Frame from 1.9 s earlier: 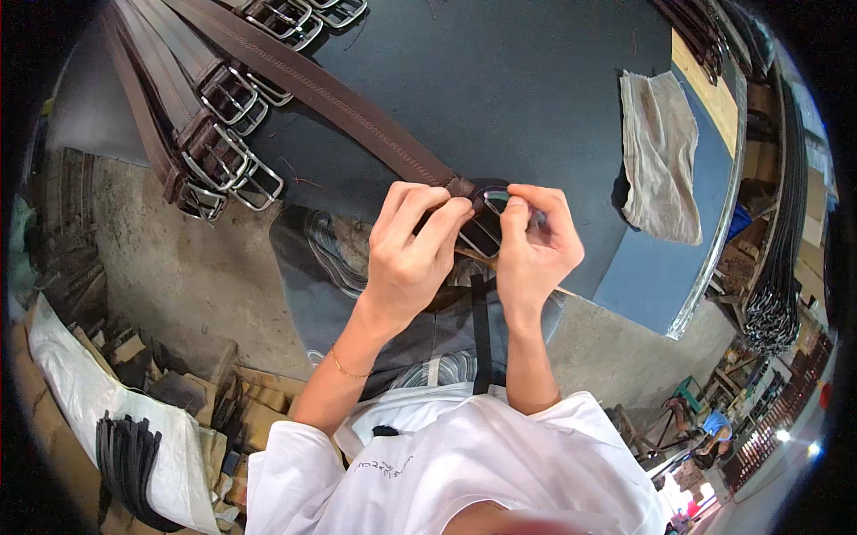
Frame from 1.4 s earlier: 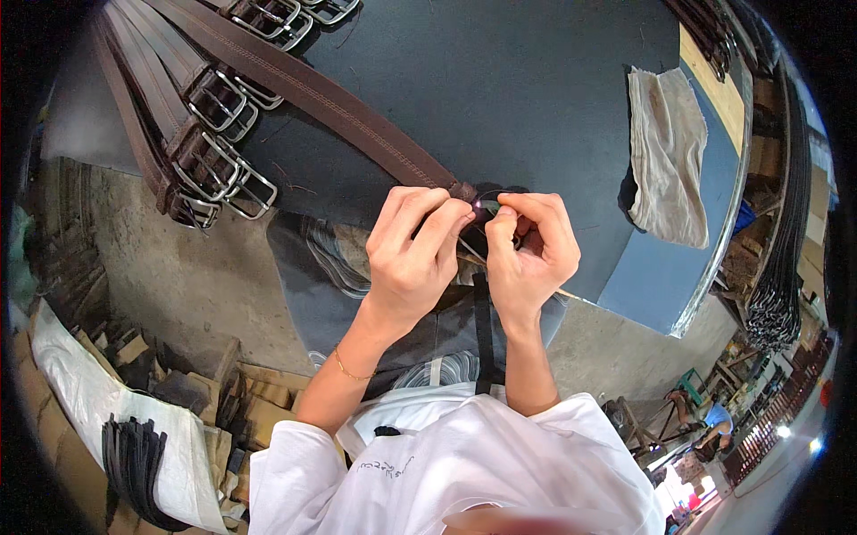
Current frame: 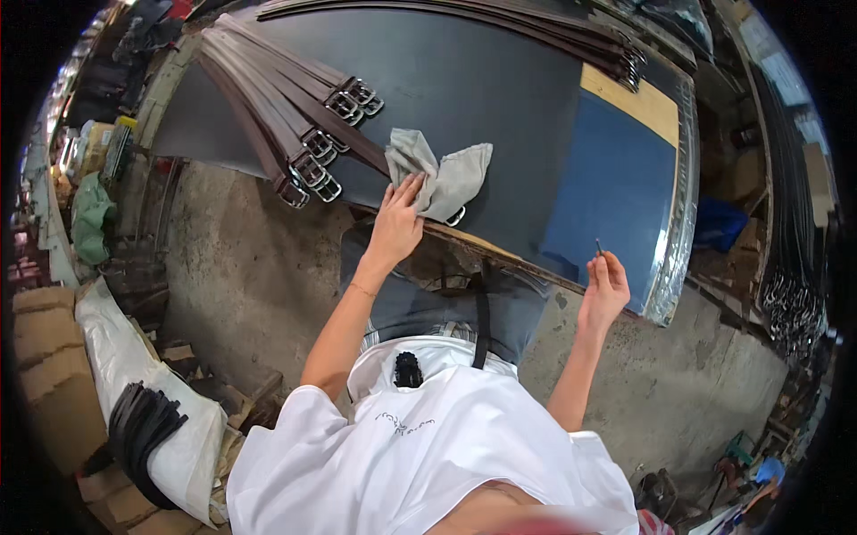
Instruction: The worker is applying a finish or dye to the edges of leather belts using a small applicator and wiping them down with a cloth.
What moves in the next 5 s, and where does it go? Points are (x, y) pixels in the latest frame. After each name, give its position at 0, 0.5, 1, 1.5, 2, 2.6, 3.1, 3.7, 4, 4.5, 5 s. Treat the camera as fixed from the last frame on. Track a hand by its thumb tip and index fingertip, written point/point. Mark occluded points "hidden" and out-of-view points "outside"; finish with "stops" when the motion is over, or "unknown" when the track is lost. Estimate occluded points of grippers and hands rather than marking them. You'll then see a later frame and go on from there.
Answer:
brown leather belt with metal buckle: (321, 118) (321, 118) (321, 118) (321, 118) (321, 118) (321, 118) (321, 118) (321, 118) (321, 118) (346, 93) (364, 83)
grey wiping cloth: (438, 175) (477, 147) (480, 139) (477, 139) (482, 138) (581, 202) (591, 331) (457, 155) (525, 202) (572, 216) (572, 216)
small dark applicator: (599, 249) (595, 276) (604, 288) (615, 290) (616, 297) (647, 366) (663, 383) (660, 318) (660, 303) (589, 248) (511, 123)
left hand: (420, 213)/(425, 181) (460, 176)/(463, 162) (466, 170)/(464, 151) (466, 170)/(467, 149) (466, 170)/(462, 150) (574, 255)/(575, 243) (610, 318)/(602, 311) (460, 192)/(454, 178) (544, 241)/(540, 228) (439, 156)/(451, 139) (465, 133)/(478, 126)
right hand: (602, 257)/(605, 250) (597, 284)/(601, 282) (601, 299)/(607, 296) (611, 296)/(614, 293) (626, 305)/(621, 315) (647, 372)/(637, 382) (662, 389)/(653, 394) (662, 326)/(653, 338) (663, 310)/(655, 325) (602, 253)/(604, 272) (520, 127)/(525, 129)

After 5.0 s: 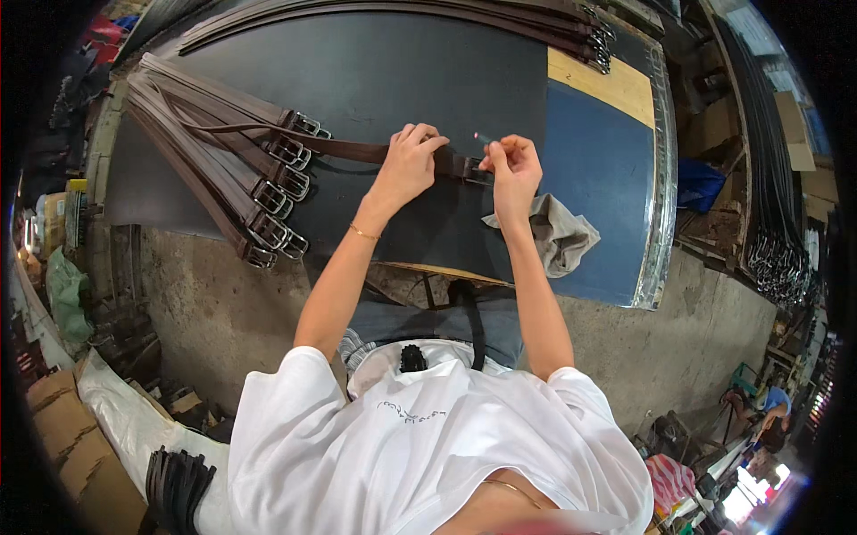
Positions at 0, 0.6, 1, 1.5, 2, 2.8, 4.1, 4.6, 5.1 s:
small dark applicator: (482, 140) (466, 147) (462, 169) (457, 171) (491, 161) (492, 174) (472, 181) (456, 188) (451, 190)
left hand: (431, 154)/(444, 144) (453, 174)/(453, 168) (447, 191)/(450, 182) (448, 192)/(449, 184) (457, 187)/(457, 172) (462, 182)/(464, 173) (447, 201)/(447, 191) (447, 222)/(446, 216) (446, 223)/(445, 216)
right hand: (493, 145)/(498, 145) (480, 149)/(477, 147) (470, 166)/(469, 162) (466, 169)/(465, 164) (500, 159)/(499, 155) (500, 175)/(499, 173) (480, 179)/(481, 174) (464, 186)/(463, 180) (459, 189)/(458, 184)

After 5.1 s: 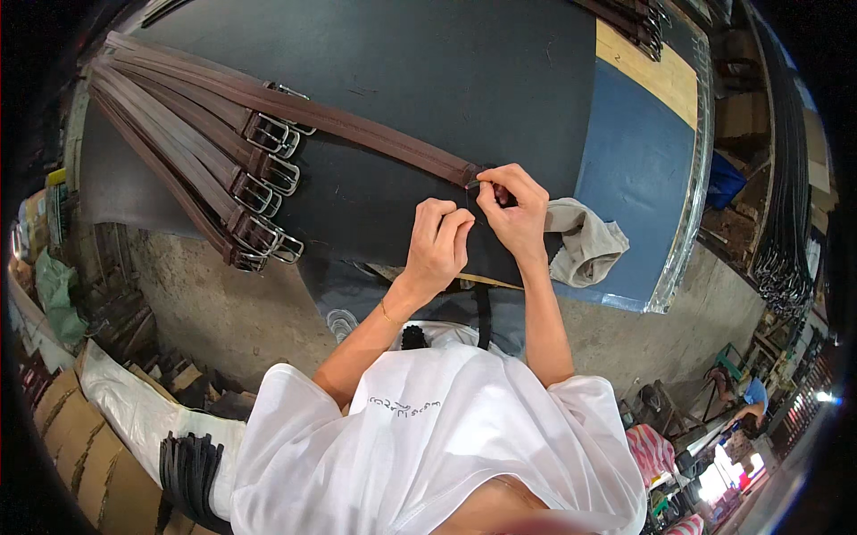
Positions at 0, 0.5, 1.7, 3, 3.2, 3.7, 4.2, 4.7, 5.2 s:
brown leather belt with metal buckle: (305, 114) (303, 110) (306, 112) (289, 92) stops
grey wiping cloth: (585, 242) (585, 242) (585, 242) (481, 170) (476, 163) (475, 171) (512, 237) (529, 235) (524, 227)
small dark applicator: (474, 183) (479, 182) (487, 194) (612, 238) (602, 236) (615, 268) (612, 278) (616, 289) (614, 276)
left hand: (466, 220)/(466, 215) (467, 225)/(468, 217) (470, 212)/(478, 205) (472, 188)/(495, 158) (467, 173)/(492, 150) (473, 181)/(478, 168) (517, 257)/(519, 240) (542, 247)/(534, 232) (534, 234)/(525, 224)
right hand: (484, 183)/(484, 177) (492, 177)/(490, 171) (498, 188)/(498, 185) (627, 246)/(628, 233) (611, 248)/(606, 233) (617, 274)/(616, 267) (607, 286)/(611, 280) (614, 293)/(613, 298) (611, 283)/(612, 303)

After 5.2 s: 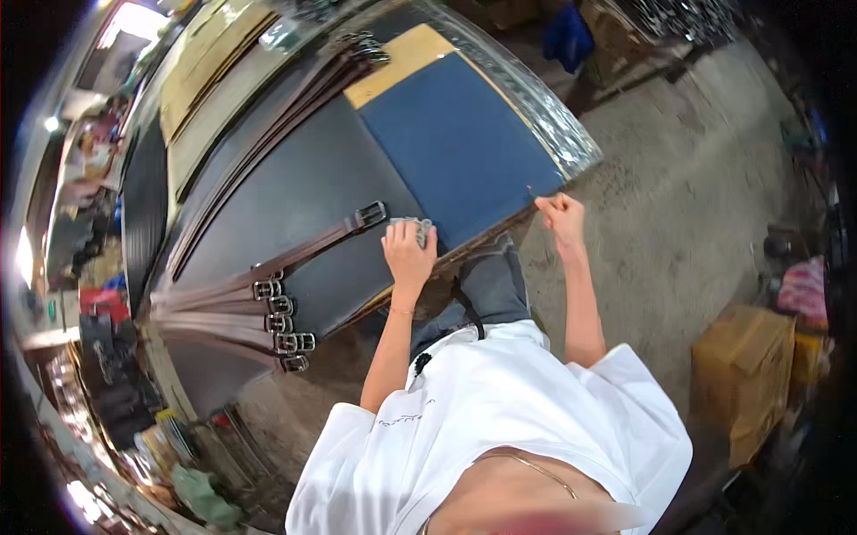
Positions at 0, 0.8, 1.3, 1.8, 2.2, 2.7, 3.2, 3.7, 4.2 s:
brown leather belt with metal buckle: (274, 265) (274, 265) (275, 265) (275, 264) (273, 258) (287, 189) (266, 143) (256, 153) (247, 174)
grey wiping cloth: (414, 231) (469, 172) (455, 180) stops
small dark applicator: (532, 193) (615, 191) (469, 165) (385, 178) (364, 129) (446, 16) hidden hidden hidden
left hand: (431, 229)/(419, 229) (493, 182)/(485, 165) (358, 237)/(349, 217) (350, 225)/(349, 219) (332, 210)/(324, 199) (208, 276)/(198, 268) (179, 246)/(165, 247) (194, 250)/(183, 253) (226, 215)/(215, 218)
right hand: (538, 199)/(555, 210) (622, 193)/(611, 187) (475, 162)/(467, 162) (391, 171)/(387, 177) (367, 122)/(372, 123) (446, 8)/(452, 8) outside (396, 3)/(403, 3) (414, 6)/(422, 7)

